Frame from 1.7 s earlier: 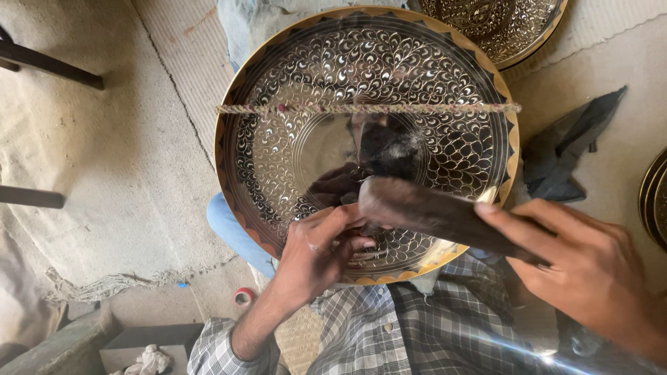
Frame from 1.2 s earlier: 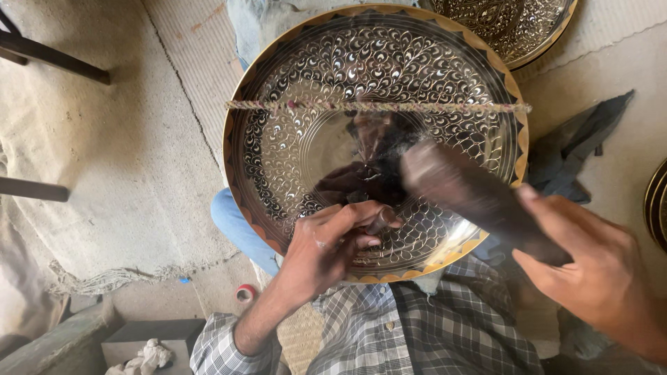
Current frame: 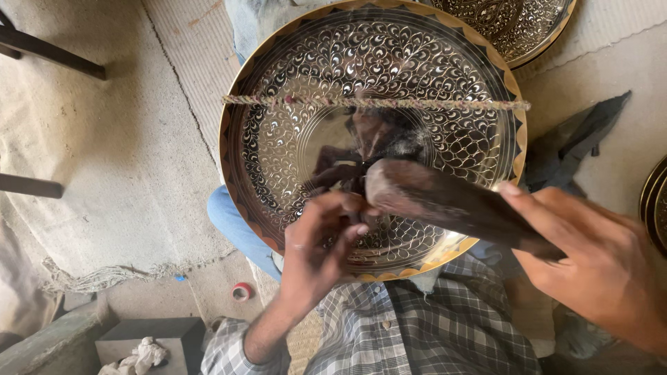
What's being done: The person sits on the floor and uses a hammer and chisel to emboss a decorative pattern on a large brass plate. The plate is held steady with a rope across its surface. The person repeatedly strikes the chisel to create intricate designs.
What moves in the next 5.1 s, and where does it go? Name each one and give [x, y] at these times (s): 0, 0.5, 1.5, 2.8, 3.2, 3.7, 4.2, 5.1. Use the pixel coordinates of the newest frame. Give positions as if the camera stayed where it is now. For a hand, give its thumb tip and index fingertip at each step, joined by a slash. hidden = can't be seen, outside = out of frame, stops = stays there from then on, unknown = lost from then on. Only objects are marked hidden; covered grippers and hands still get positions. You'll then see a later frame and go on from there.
dark wooden mallet: [459, 206] [460, 195] [455, 159] [432, 193] [439, 187] [439, 195] [590, 196] [607, 248]
small metal chisel: [355, 216] [361, 214] [358, 214] [362, 219] [364, 213] [354, 211] [345, 208] [419, 261]
left hand: [363, 228]/[357, 202] [370, 231]/[360, 206] [372, 227]/[353, 204] [372, 225]/[358, 200] [373, 224]/[361, 200] [373, 225]/[362, 196] [360, 221]/[349, 196] [410, 274]/[446, 245]
right hand: [521, 243]/[504, 186] [527, 223]/[521, 169] [537, 201]/[534, 135] [527, 209]/[462, 170] [517, 207]/[466, 160] [527, 212]/[467, 164] [539, 226]/[609, 173] [520, 269]/[534, 255]

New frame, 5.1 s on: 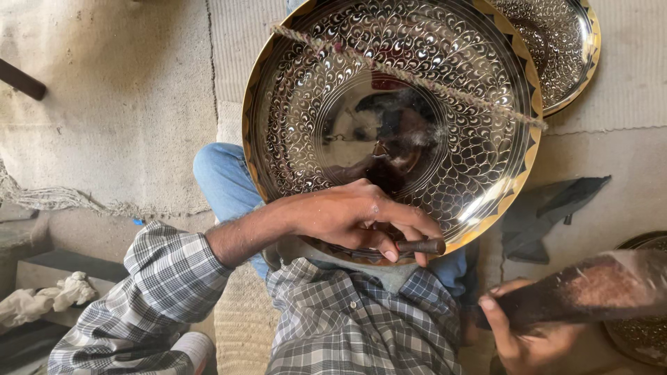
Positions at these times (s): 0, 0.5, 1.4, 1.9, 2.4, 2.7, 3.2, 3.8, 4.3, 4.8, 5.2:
dark wooden mallet: [578, 294] [550, 260] [480, 256] [543, 254] [497, 254] [541, 259] [498, 250] [581, 284] [474, 233] [539, 224] [543, 222]
small metal chisel: [415, 247] [420, 247] [412, 247] [418, 248] [421, 248] [423, 246] [425, 225] [421, 231] [417, 232] [423, 232] [423, 232]
left hand: [401, 259]/[447, 237] [404, 261]/[449, 236] [398, 256]/[446, 238] [399, 257]/[446, 238] [397, 256]/[447, 236] [385, 242]/[446, 233] [404, 233]/[443, 212] [405, 251]/[443, 217] [408, 248]/[446, 217] [406, 244]/[444, 216] [400, 241]/[442, 216]
right hand: [492, 296]/[509, 286] [492, 281]/[547, 256] [498, 283]/[517, 259] [501, 280]/[537, 252] [502, 284]/[542, 252] [510, 281]/[536, 264] [499, 284]/[537, 255] [503, 284]/[584, 270] [493, 276]/[509, 246] [503, 270]/[544, 221] [506, 264]/[544, 216]

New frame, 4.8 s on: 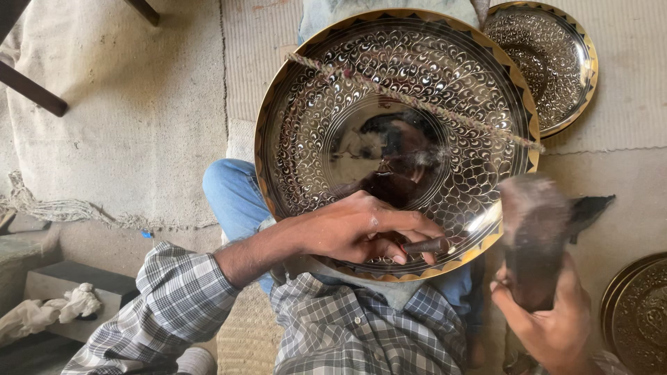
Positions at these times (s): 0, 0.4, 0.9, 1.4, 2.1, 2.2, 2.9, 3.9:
dark wooden mallet: [535, 242] [538, 240] [469, 245] [536, 242] [599, 298] [594, 258] [474, 234] [479, 232]
small metal chisel: [421, 247] [421, 247] [414, 246] [423, 234] [417, 229] [417, 229] [414, 234] [416, 235]
left hand: [405, 258]/[441, 232] [399, 256]/[440, 232] [396, 254]/[442, 226] [406, 251]/[437, 225] [406, 248]/[429, 214] [406, 249]/[430, 214] [407, 249]/[434, 216] [409, 249]/[439, 215]
right hand: [501, 287]/[539, 239] [504, 282]/[539, 235] [506, 278]/[506, 236] [515, 276]/[576, 230] [543, 273]/[600, 261] [524, 278]/[549, 260] [512, 266]/[513, 229] [529, 263]/[521, 217]

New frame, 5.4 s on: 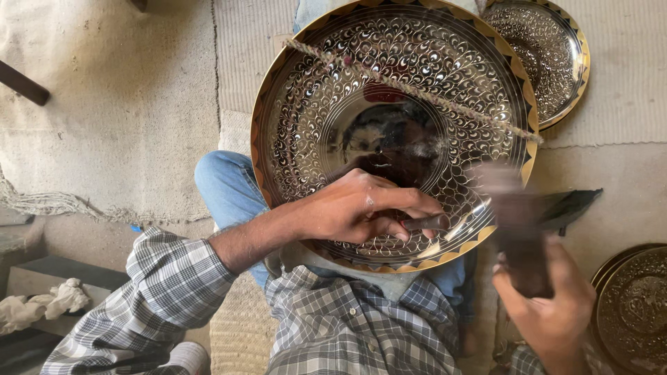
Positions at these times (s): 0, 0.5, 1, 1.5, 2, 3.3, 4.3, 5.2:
dark wooden mallet: [517, 229] [500, 222] [494, 222] [492, 223] [503, 224] [512, 249] [506, 250] [520, 245]
small metal chisel: [423, 223] [426, 226] [425, 227] [425, 226] [428, 221] [438, 238] [434, 239] [443, 215]
left hand: [406, 234]/[440, 211] [408, 238]/[440, 216] [409, 238]/[439, 216] [410, 237]/[443, 218] [411, 229]/[442, 204] [414, 237]/[456, 229] [416, 245]/[460, 231] [431, 226]/[461, 206]
right hand: [499, 269]/[532, 238] [503, 261]/[536, 219] [507, 257]/[525, 214] [510, 256]/[552, 205] [513, 258]/[522, 238] [496, 276]/[545, 257] [514, 275]/[555, 242] [503, 267]/[535, 254]

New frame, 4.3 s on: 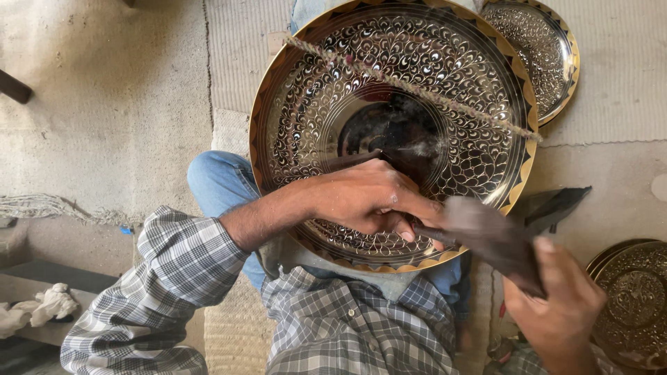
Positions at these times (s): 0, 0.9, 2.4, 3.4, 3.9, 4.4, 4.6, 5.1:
dark wooden mallet: [498, 244] [512, 239] [559, 237] [538, 241] [543, 233] [549, 228] [549, 235] [564, 307]
small metal chisel: [431, 232] [440, 209] [437, 226] [437, 229] [437, 212] [439, 220] [408, 168] [374, 164]
left hand: [414, 239]/[456, 224] [428, 220]/[457, 200] [418, 233]/[458, 218] [414, 233]/[452, 218] [421, 223]/[457, 200] [407, 221]/[448, 206] [408, 183]/[428, 160] [376, 185]/[382, 148]
right hand: [507, 268]/[545, 234] [496, 261]/[526, 247] [497, 262]/[543, 255] [509, 266]/[545, 230] [521, 268]/[579, 243] [507, 257]/[509, 249] [504, 261]/[544, 232] [475, 268]/[553, 276]

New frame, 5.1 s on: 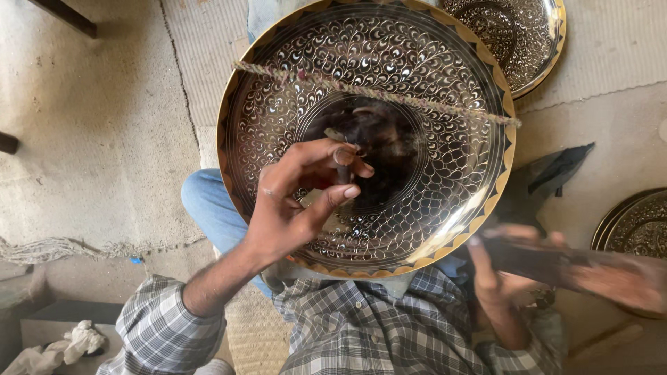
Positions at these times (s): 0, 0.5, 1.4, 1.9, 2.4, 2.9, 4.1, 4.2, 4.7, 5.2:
dark wooden mallet: [573, 271] [560, 220] [595, 277] [470, 211] [445, 205] [493, 189] [486, 181] [465, 180] [452, 172] [485, 142]
small metal chisel: [344, 170] [369, 196] [383, 210] [379, 209] [378, 211] [385, 207] [391, 190] [393, 190] [401, 187] [409, 185]
left hand: [351, 190]/[348, 153] [368, 218]/[377, 175] [369, 222]/[385, 200] [373, 224]/[383, 196] [375, 223]/[387, 196] [365, 220]/[386, 196] [403, 201]/[399, 171] [404, 203]/[404, 180] [407, 201]/[403, 184] [411, 201]/[403, 187]
right hand: [478, 241]/[558, 241] [481, 246]/[522, 227] [538, 256]/[609, 242] [492, 250]/[531, 212] [493, 232]/[489, 196] [496, 236]/[537, 178] [521, 217]/[560, 167] [531, 206]/[534, 160] [541, 204]/[525, 158] [521, 187]/[549, 114]

